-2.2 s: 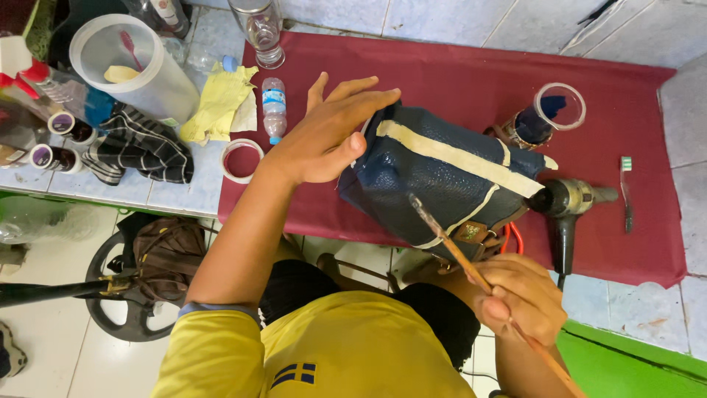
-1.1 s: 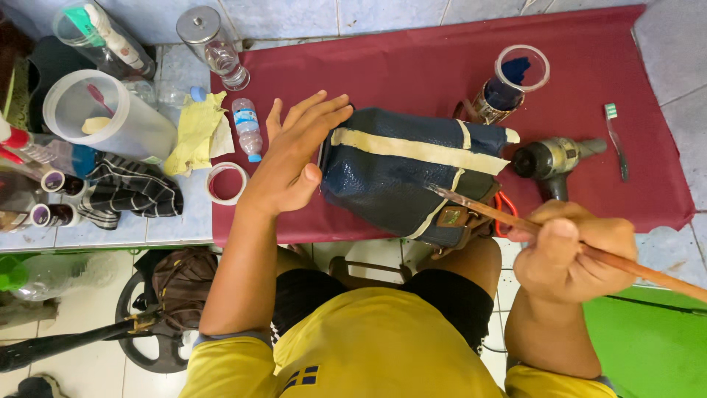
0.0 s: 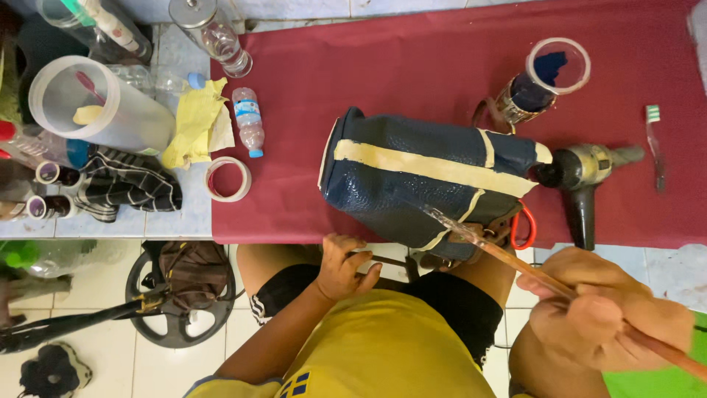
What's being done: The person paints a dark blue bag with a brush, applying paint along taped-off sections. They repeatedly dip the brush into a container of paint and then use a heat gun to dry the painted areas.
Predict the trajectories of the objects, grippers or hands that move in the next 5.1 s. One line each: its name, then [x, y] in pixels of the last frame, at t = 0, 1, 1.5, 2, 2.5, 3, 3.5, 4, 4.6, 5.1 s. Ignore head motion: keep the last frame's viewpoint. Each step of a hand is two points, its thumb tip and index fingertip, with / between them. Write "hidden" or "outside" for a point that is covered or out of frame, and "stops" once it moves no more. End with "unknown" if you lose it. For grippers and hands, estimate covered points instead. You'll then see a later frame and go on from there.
long wooden paintbrush: [563, 291] [530, 284] [540, 301] [614, 303] [701, 282] [694, 94] [620, 65] [608, 107] [598, 110] [627, 96]
left hand: [377, 264]/[368, 255] [352, 262]/[344, 253] [359, 267]/[352, 258] [344, 261]/[336, 252] [320, 248]/[304, 235] [305, 265]/[286, 254] [288, 268]/[271, 261] [300, 264]/[282, 259] stops
right hand: [590, 289]/[580, 310] [592, 313]/[539, 304] [606, 346]/[591, 322] [687, 375]/[657, 344] outside [689, 78]/[668, 93] [605, 56]/[600, 70] [599, 101]/[595, 97] [589, 104]/[584, 106] [626, 86]/[608, 99]

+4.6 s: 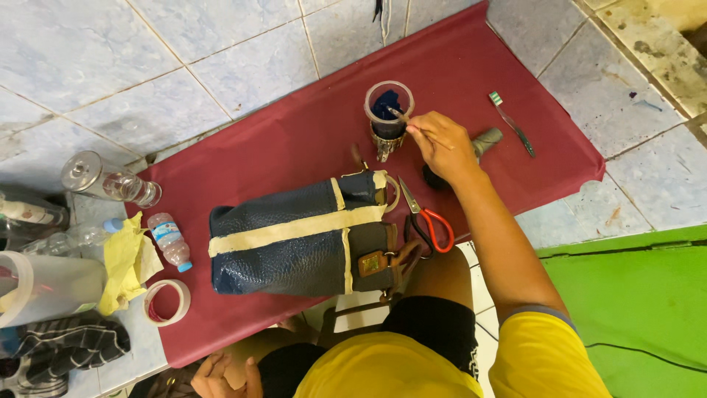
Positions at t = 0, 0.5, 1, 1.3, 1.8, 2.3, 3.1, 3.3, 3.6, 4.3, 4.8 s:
long wooden paintbrush: [420, 128] [436, 109] [455, 110] [465, 116] [491, 131] [480, 283] [457, 281] [452, 293] [453, 288] [445, 286] [440, 279]
left hand: [250, 355]/[229, 358] [248, 357]/[227, 360] [244, 350]/[221, 349] [237, 346]/[210, 343] [220, 294]/[202, 289] [237, 275]/[216, 268] stops
right hand: [410, 127]/[410, 128] [429, 104]/[428, 115] [447, 101]/[445, 110] [470, 105]/[467, 110] [514, 129]/[512, 137] [515, 304]/[503, 286] [467, 290]/[468, 284] [461, 293]/[462, 290] [459, 290]/[460, 285] [449, 285]/[451, 281] [441, 282]/[441, 276]

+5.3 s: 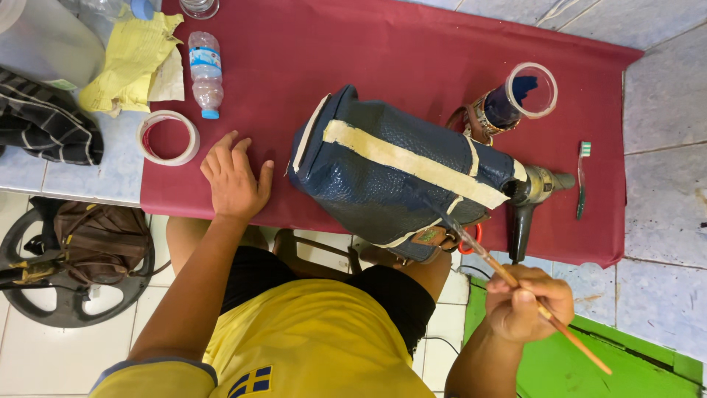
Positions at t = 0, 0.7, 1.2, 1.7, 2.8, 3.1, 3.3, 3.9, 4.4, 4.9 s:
long wooden paintbrush: [514, 283] [501, 285] [484, 291] [450, 304] [420, 307] [410, 307] [392, 308] [396, 311] [386, 312] [404, 312]
left hand: [269, 160]/[248, 142] [269, 161]/[248, 142] [268, 161]/[247, 143] [268, 163]/[246, 143] [267, 163]/[245, 145] [267, 163]/[246, 145] [267, 163]/[246, 145] [266, 165]/[248, 145] [285, 200]/[271, 177] [278, 195]/[264, 174]
right hand: [518, 291]/[521, 288] [507, 293]/[509, 287] [494, 295]/[496, 291] [460, 316]/[462, 316] [418, 322]/[422, 316] [406, 319]/[412, 314] [389, 317]/[395, 313] [393, 331]/[401, 326] [380, 320]/[389, 317] [397, 326]/[405, 323]

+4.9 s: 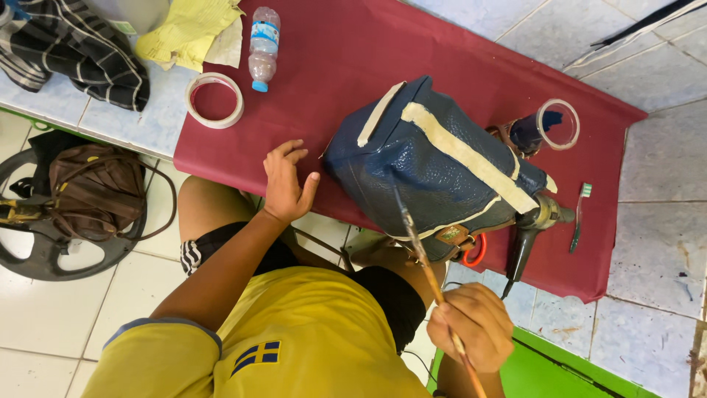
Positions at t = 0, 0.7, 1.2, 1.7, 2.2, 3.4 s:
long wooden paintbrush: [437, 293] [444, 302] [456, 304] [466, 306] [499, 318] [529, 317]
left hand: [315, 173]/[304, 151] [323, 174]/[312, 154] [325, 173]/[313, 154] [325, 173]/[314, 154] [326, 179]/[316, 157] [415, 135]/[430, 86]
right hand: [430, 305]/[437, 304] [444, 315]/[449, 313] [455, 321]/[459, 319] [468, 321]/[471, 320] [501, 329]/[508, 327] [539, 328]/[541, 326]

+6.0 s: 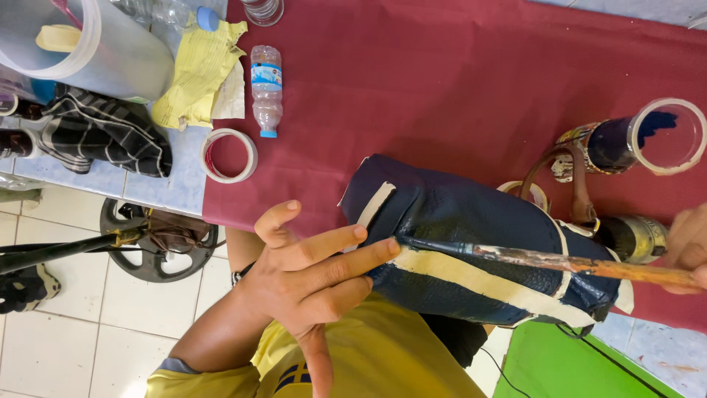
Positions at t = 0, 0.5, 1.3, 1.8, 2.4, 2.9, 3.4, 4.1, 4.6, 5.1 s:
long wooden paintbrush: [585, 265] [585, 272] hidden hidden [667, 387] outside outside outside outside outside
dark blue leather bag with masking tape: [475, 245] [475, 247] [475, 251] [464, 249] [466, 250] [463, 242] [465, 238] [470, 233] stops
left hand: outside/[355, 291] outside/[350, 292] [342, 387]/[349, 285] [353, 388]/[338, 279] outside/[355, 275] outside/[367, 257] outside/[375, 253] [359, 397]/[377, 247] stops
right hand: [692, 274]/[682, 293] [706, 309]/[685, 288] unknown

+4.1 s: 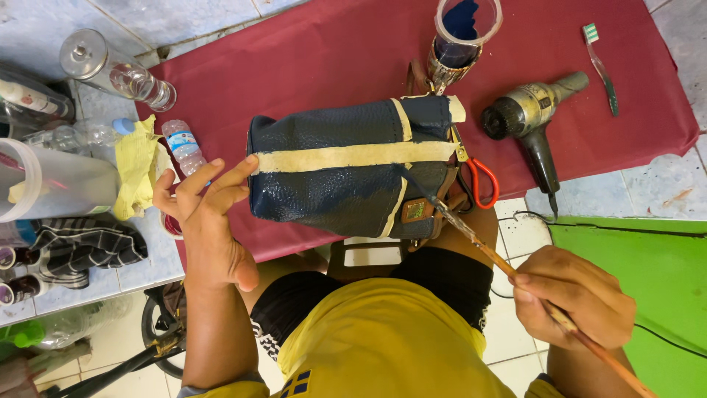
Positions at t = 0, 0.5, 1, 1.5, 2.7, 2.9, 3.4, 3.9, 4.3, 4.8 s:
long wooden paintbrush: [524, 284] [513, 281] [507, 283] [506, 281] [512, 284] [493, 305] [497, 331] [472, 319] [472, 336] [457, 331]
dark blue leather bag with masking tape: [351, 167] [352, 164] [353, 163] [354, 162] [355, 164] [355, 164] [357, 181] [350, 215] [344, 242] [337, 252]
left hand: [245, 295]/[243, 199] [247, 293]/[244, 198] [248, 292]/[245, 197] [250, 292]/[246, 195] [252, 293]/[246, 196] [256, 288]/[245, 195] [250, 292]/[246, 192] [245, 308]/[246, 195] [242, 309]/[248, 200] [234, 295]/[248, 195]
right hand: [516, 283]/[520, 277] [505, 286]/[509, 285] [500, 292]/[508, 288] [499, 289]/[506, 287] [500, 288]/[505, 290] [489, 307]/[496, 303] [477, 310]/[477, 303] [451, 297]/[450, 299] [443, 299]/[440, 308] [431, 299]/[428, 304]

